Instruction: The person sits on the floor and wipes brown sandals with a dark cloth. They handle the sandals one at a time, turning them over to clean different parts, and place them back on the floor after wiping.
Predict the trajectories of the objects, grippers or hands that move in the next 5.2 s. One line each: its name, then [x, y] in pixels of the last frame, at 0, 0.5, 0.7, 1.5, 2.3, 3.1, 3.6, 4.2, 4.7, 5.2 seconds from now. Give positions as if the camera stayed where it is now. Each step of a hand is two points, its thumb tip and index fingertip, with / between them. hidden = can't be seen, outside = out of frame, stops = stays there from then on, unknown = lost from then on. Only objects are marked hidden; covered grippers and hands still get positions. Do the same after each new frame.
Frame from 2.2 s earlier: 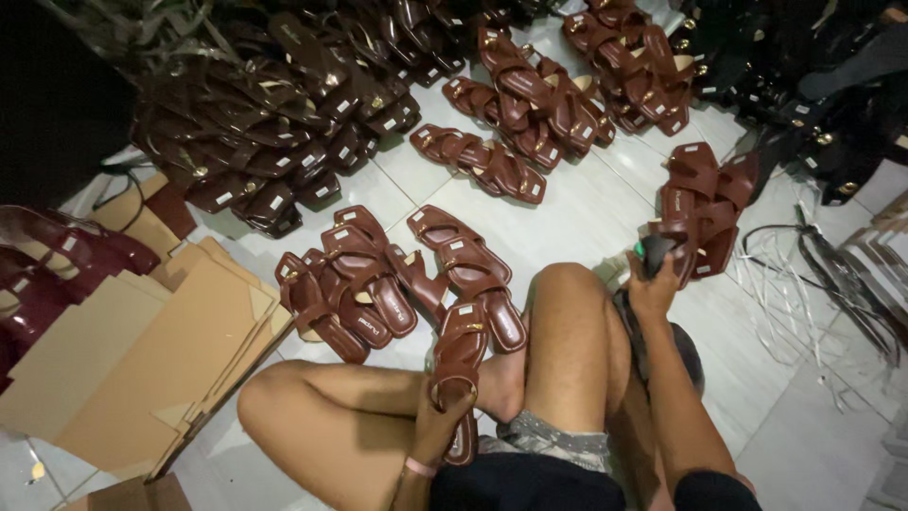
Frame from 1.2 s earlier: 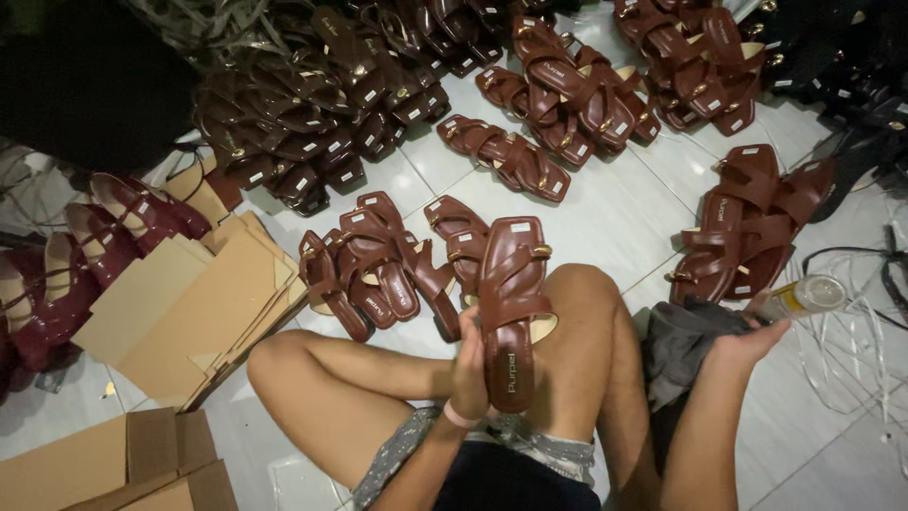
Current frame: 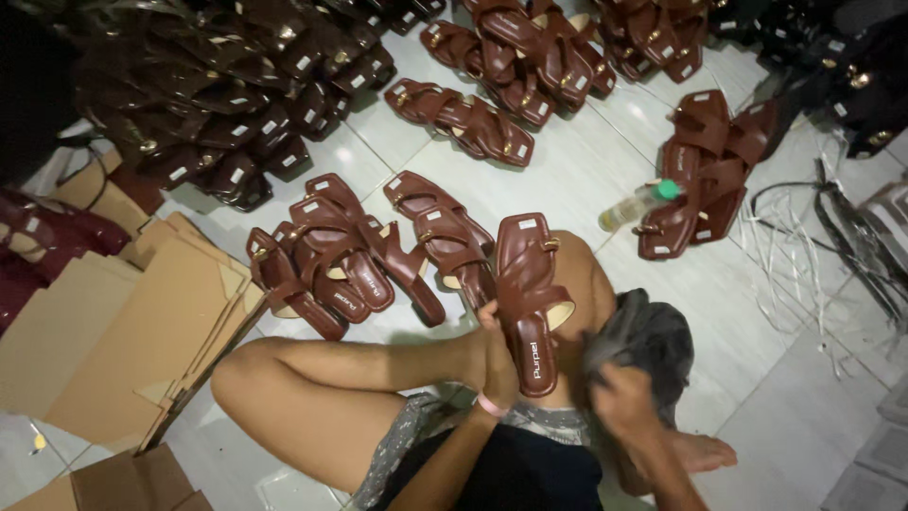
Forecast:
brown cross-strap sandal: [529, 301] [536, 317] [542, 317] [558, 345] [603, 381] [623, 407] [639, 429] [682, 458] [681, 471] [713, 499]
dark gray cloth: [641, 348] [648, 362] [649, 363] [659, 394] [694, 407] [709, 427] [719, 420] [753, 443] [765, 459] [761, 469]
left hand: [518, 349]/[544, 317] [505, 334]/[518, 314] [507, 337]/[522, 316] [518, 368]/[535, 344] [599, 394]/[575, 360] [609, 418]/[592, 389] [613, 436]/[618, 395] [648, 450]/[667, 416] [645, 470]/[666, 435] [677, 501]/[703, 466]
right hand: [597, 379]/[595, 368] [571, 398]/[566, 370] [578, 392]/[572, 369] [580, 424]/[569, 391] [625, 457]/[607, 414] [635, 472]/[626, 449] [678, 461]/[657, 432] [691, 480]/[673, 455] [695, 485]/[674, 457] [709, 503]/[685, 466]

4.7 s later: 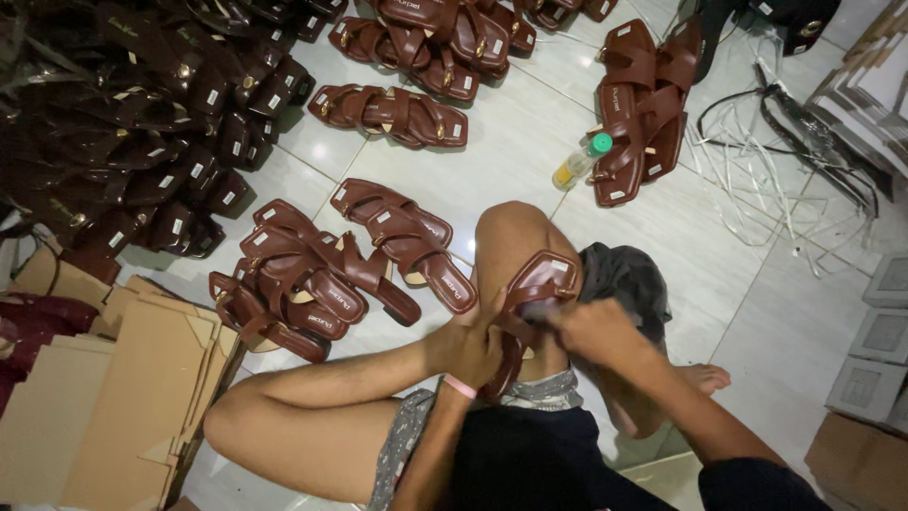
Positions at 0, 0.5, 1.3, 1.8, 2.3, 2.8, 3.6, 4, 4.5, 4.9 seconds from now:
brown cross-strap sandal: [524, 315] [527, 322] [533, 345] [508, 357] [530, 356] [552, 322] [557, 315] [522, 351] [521, 379] [542, 370]
dark gray cloth: [620, 290] [619, 300] [625, 342] [607, 354] [623, 328] [627, 284] [633, 287] [606, 315] [602, 338] [625, 332]
left hand: [494, 324]/[502, 285] [502, 335]/[506, 293] [518, 349]/[503, 318] [487, 371]/[479, 334] [526, 382]/[501, 333] [548, 346]/[550, 307] [569, 349]/[570, 303] [533, 391]/[535, 343] [527, 420]/[532, 377] [551, 409]/[552, 366]
right hand: [563, 332]/[542, 313] [578, 345]/[555, 319] [590, 413]/[572, 376] [567, 439]/[546, 413] [575, 380]/[553, 360] [626, 308]/[605, 293] [619, 293]/[594, 286] [572, 333]/[552, 322] [604, 361]/[601, 335] [616, 382]/[605, 365]

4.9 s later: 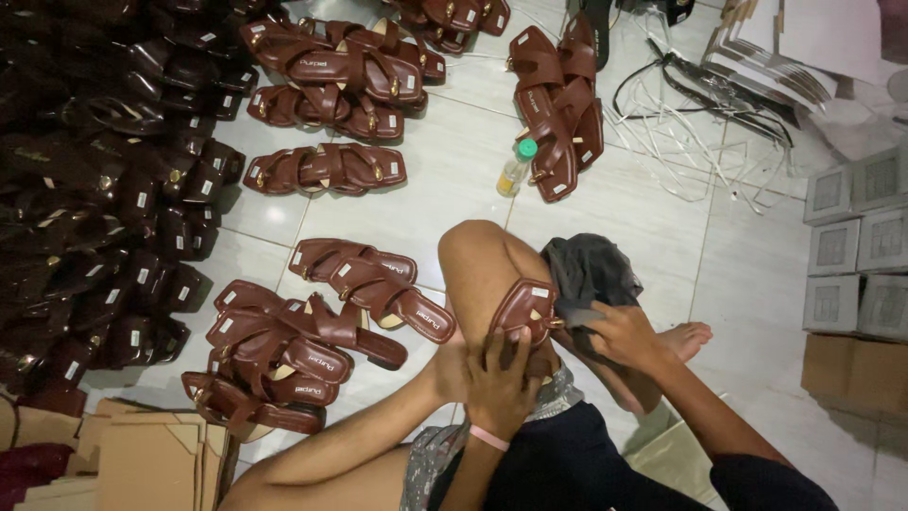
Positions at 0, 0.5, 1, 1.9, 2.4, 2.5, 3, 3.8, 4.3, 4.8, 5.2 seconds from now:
brown cross-strap sandal: [519, 338] [534, 343] [518, 346] [521, 346] [524, 344] [522, 344] [512, 348] [494, 372] [504, 386] [504, 391] [515, 384]
dark gray cloth: [589, 281] [595, 286] [586, 315] [592, 312] [592, 306] [591, 305] [581, 323] [580, 327] [581, 326] [584, 330] [590, 351]
left hand: [539, 373]/[527, 330] [524, 380]/[508, 353] [502, 387]/[485, 360] [497, 373]/[490, 336] [500, 371]/[491, 333] [504, 369]/[491, 335] [496, 376]/[456, 343] [486, 404]/[478, 360] [495, 397]/[481, 369] [492, 403]/[478, 383] [497, 401]/[484, 358]
right hand: [594, 331]/[579, 317] [594, 319]/[593, 301] [564, 360]/[559, 347] [571, 366]/[548, 354] [574, 359]/[555, 347] [567, 364]/[549, 349] [539, 382]/[523, 365] [531, 365]/[516, 353] [552, 386]/[531, 376] [566, 369]/[556, 358] [534, 413]/[534, 387]

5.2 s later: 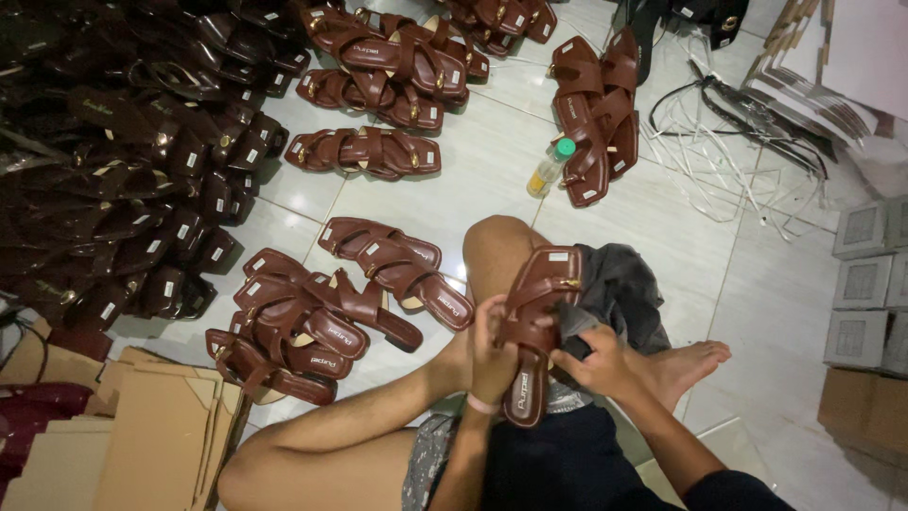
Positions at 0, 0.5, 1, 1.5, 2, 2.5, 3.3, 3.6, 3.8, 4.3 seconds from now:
brown cross-strap sandal: [536, 326] [535, 303] [508, 315] [518, 326] [527, 314] [499, 283] [531, 259] [558, 189] [557, 165] [471, 192]
dark gray cloth: [614, 298] [606, 295] [588, 306] [598, 317] [600, 293] [600, 283] [610, 219] [615, 175] [628, 187] [633, 211]
small plastic bottle with green cap: [550, 168] [550, 168] [550, 168] [550, 168] [550, 168] [550, 168] [550, 168] [575, 137] [580, 149] [621, 123]
left hand: [516, 342]/[509, 299] [502, 341]/[517, 327] [407, 352]/[474, 292] [456, 372]/[484, 307] [476, 340]/[500, 305] [573, 371]/[523, 311] [433, 302]/[485, 246] [439, 257]/[504, 189] [427, 259]/[492, 163] [480, 353]/[429, 229]
right hand: [553, 355]/[555, 330] [533, 345]/[537, 329] [554, 372]/[554, 354] [542, 387]/[533, 363] [543, 367]/[528, 329] [575, 362]/[561, 341] [581, 129]/[608, 109] [579, 93]/[598, 73] [601, 95]/[631, 75] [693, 85]/[685, 91]

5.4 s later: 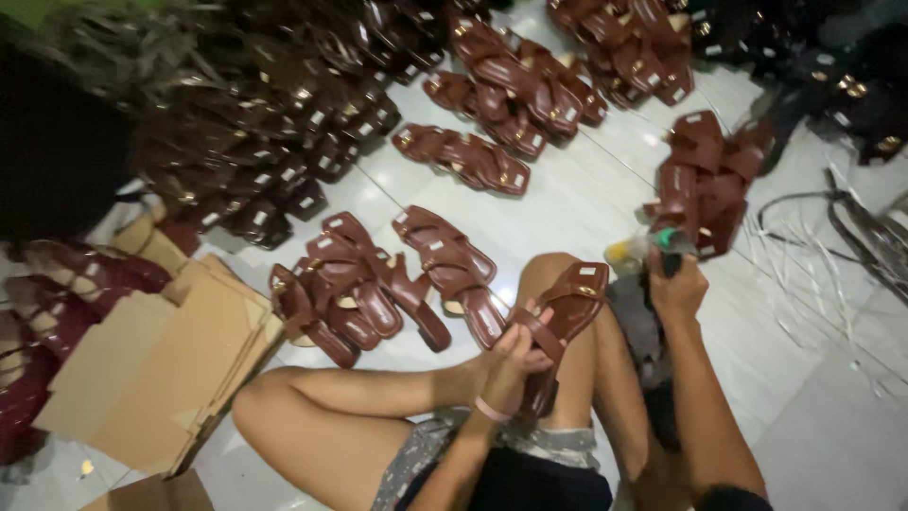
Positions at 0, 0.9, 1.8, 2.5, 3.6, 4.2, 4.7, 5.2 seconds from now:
brown cross-strap sandal: [558, 332] [531, 312] [526, 319] [529, 325] [530, 323] [532, 320] [540, 318] [545, 313]
dark gray cloth: [647, 329] [605, 336] [606, 342] [606, 342] [606, 339] [611, 337] [620, 338] [620, 331]
small plastic bottle with green cap: [641, 250] [616, 240] stops
left hand: [521, 325]/[534, 304] [508, 318]/[522, 318] [509, 321]/[516, 297] [512, 330]/[520, 305] [516, 328]/[529, 311] [514, 324]/[524, 302] [520, 320]/[538, 310] [520, 312]/[540, 316]
right hand: [648, 234]/[673, 239] [554, 372]/[545, 352] [555, 373]/[547, 355] [557, 378]/[552, 361] [559, 372]/[554, 358] [560, 369]/[555, 357] [568, 372]/[562, 357] [560, 360]/[555, 347]

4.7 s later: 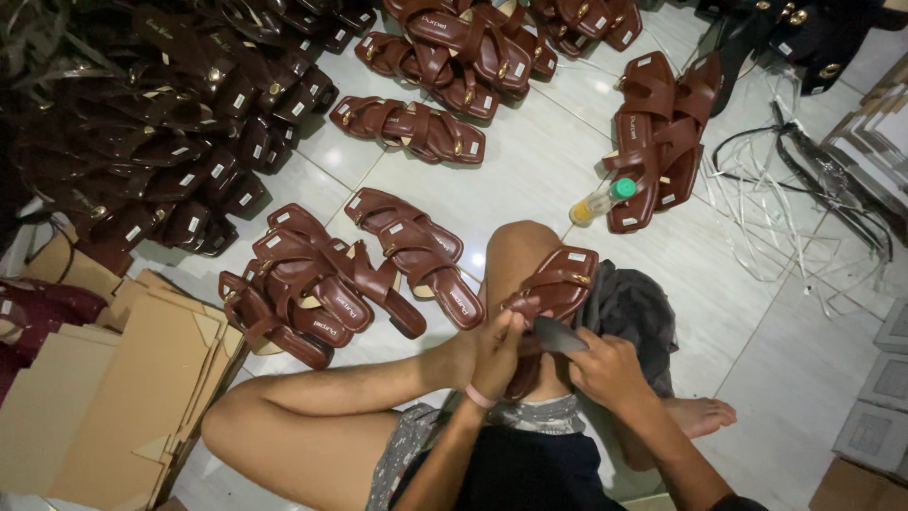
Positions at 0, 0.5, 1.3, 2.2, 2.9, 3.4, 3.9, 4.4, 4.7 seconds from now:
brown cross-strap sandal: [542, 309] [545, 302] [544, 333] [554, 330] [543, 339] [548, 346] [555, 351] [550, 350] [541, 356]
dark gray cloth: [627, 317] [627, 309] [622, 328] [634, 325] [630, 333] [633, 345] [644, 352] [639, 348] [631, 352]
left hand: [521, 315]/[539, 301] [519, 305]/[540, 305] [509, 325]/[531, 320] [520, 323]/[542, 319] [511, 332]/[534, 328] [508, 338]/[527, 340] [513, 342]/[535, 336] [515, 349]/[537, 338] [506, 351]/[527, 342]
right hand: [576, 360]/[568, 345] [566, 349]/[560, 336] [577, 379]/[568, 365] [578, 372]/[574, 358] [568, 382]/[559, 363] [569, 393]/[556, 371] [567, 407]/[557, 383] [582, 410]/[576, 389] [569, 408]/[561, 384]

